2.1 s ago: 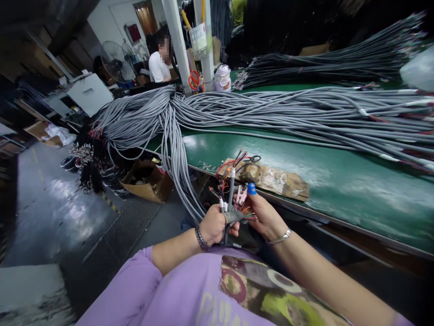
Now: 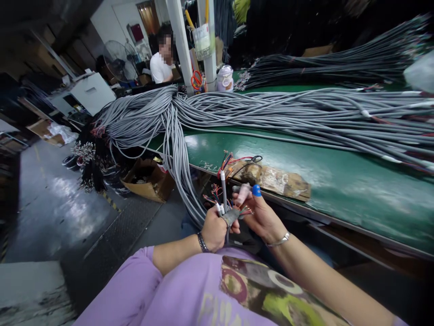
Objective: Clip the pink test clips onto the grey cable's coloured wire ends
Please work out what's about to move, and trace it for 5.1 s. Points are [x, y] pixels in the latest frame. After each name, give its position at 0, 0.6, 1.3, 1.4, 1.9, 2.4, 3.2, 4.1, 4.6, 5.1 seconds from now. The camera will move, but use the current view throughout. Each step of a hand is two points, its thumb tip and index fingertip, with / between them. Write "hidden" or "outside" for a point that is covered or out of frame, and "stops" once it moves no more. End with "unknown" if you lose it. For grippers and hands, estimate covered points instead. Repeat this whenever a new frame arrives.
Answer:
bunch of grey cables with coloured wire ends: [222, 211] [224, 216] [223, 211] [224, 211] [227, 209] [231, 219] [228, 220] [219, 217] [217, 213] [223, 206]
left hand: [240, 207]/[236, 216] [244, 218]/[237, 222] [241, 209]/[236, 214] [242, 208]/[238, 214] [244, 207]/[239, 215] [252, 225]/[242, 233] [245, 223]/[238, 232] [237, 215]/[233, 226] [235, 213]/[232, 220] [242, 207]/[239, 212]
right hand: [255, 185]/[241, 194] [236, 213]/[237, 215] [249, 188]/[239, 201] [250, 188]/[240, 203] [253, 182]/[234, 192] [238, 215]/[238, 220] [239, 215]/[242, 221] [231, 211]/[235, 216] [252, 195]/[241, 204] [252, 183]/[237, 196]

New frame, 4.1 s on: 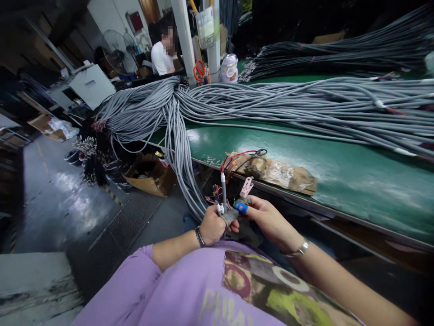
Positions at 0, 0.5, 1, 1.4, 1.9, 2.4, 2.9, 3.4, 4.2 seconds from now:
bunch of grey cables with coloured wire ends: [222, 210] [220, 207] [226, 199] [227, 203] [226, 207] [230, 211] [227, 210] [226, 211] [230, 203]
left hand: [240, 208]/[236, 220] [238, 206]/[235, 214] [246, 200]/[242, 206] [247, 204]/[243, 212] [244, 206]/[241, 213] [250, 213]/[243, 223] [245, 208]/[240, 220] [244, 211]/[240, 220] [251, 204]/[244, 209]
right hand: [234, 205]/[239, 210] [256, 188]/[244, 198] [257, 177]/[240, 189] [258, 176]/[236, 187] [251, 182]/[243, 190] [240, 204]/[243, 208] [241, 206]/[245, 212] [243, 201]/[247, 207] [252, 179]/[243, 189]

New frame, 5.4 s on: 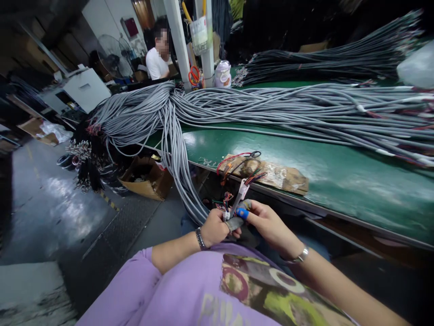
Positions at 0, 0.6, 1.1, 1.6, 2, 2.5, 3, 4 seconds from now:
bunch of grey cables with coloured wire ends: [227, 216] [220, 207] [226, 204] [225, 208] [224, 203] [225, 205] [228, 213] [219, 209]
left hand: [247, 220]/[239, 227] [238, 206]/[237, 216] [247, 204]/[243, 212] [245, 208]/[241, 218] [242, 200]/[240, 209] [243, 202]/[242, 212] [248, 215]/[241, 225] [235, 206]/[235, 214]
right hand: [236, 210]/[240, 216] [252, 189]/[245, 199] [252, 179]/[241, 195] [255, 178]/[240, 190] [249, 181]/[235, 192] [253, 180]/[238, 189] [241, 212]/[244, 216] [249, 195]/[249, 201]

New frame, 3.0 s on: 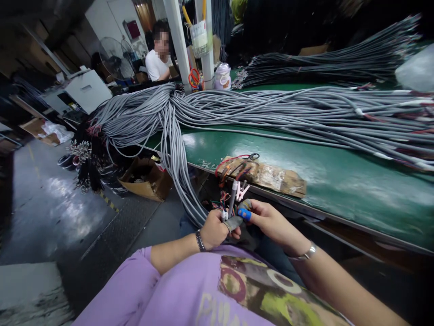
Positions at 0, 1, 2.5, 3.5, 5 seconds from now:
bunch of grey cables with coloured wire ends: [226, 216] [217, 211] [220, 205] [218, 212] [217, 211]
left hand: [246, 218]/[239, 227] [233, 208]/[233, 216] [236, 200]/[236, 210] [234, 207]/[232, 217] [237, 213]/[236, 213]
right hand: [238, 214]/[242, 218] [247, 197]/[248, 203] [248, 182]/[233, 193] [241, 211]/[244, 214] [256, 187]/[245, 198]

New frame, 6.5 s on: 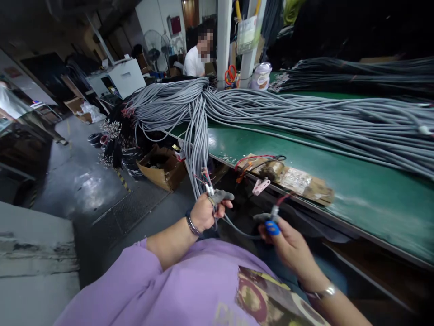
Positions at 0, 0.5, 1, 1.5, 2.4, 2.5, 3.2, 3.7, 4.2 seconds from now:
bunch of grey cables with coloured wire ends: [211, 193] [229, 196] [236, 209] [239, 213] [232, 207] [231, 205] [229, 203] [236, 213] [233, 208]
left hand: [227, 192]/[233, 199] [248, 201]/[250, 208] [253, 218]/[242, 220] [255, 231]/[241, 233] [250, 212]/[241, 224] [248, 208]/[242, 222] [248, 207]/[240, 216] [255, 222]/[241, 230] [251, 213]/[240, 223]
right hand: [265, 224]/[259, 228] [248, 220]/[241, 231] [251, 210]/[252, 221] [250, 217]/[248, 222] [246, 203]/[248, 212] [248, 201]/[250, 211] [263, 199]/[255, 208] [266, 195]/[268, 210] [248, 208]/[250, 215]

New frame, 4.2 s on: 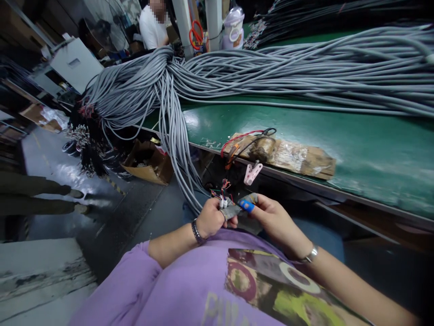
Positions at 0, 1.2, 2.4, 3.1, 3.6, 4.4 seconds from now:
bunch of grey cables with coloured wire ends: [224, 204] [232, 183] [228, 188] stops
left hand: [244, 207]/[235, 217] [249, 191]/[244, 193] [249, 191]/[241, 199] [247, 189]/[239, 197] [244, 192]/[238, 202] [247, 188]/[242, 197]
right hand: [240, 203]/[244, 208] [256, 161]/[249, 176] [264, 159]/[247, 175] [262, 161]/[245, 174] [266, 162]/[248, 171] [267, 161]/[248, 176]

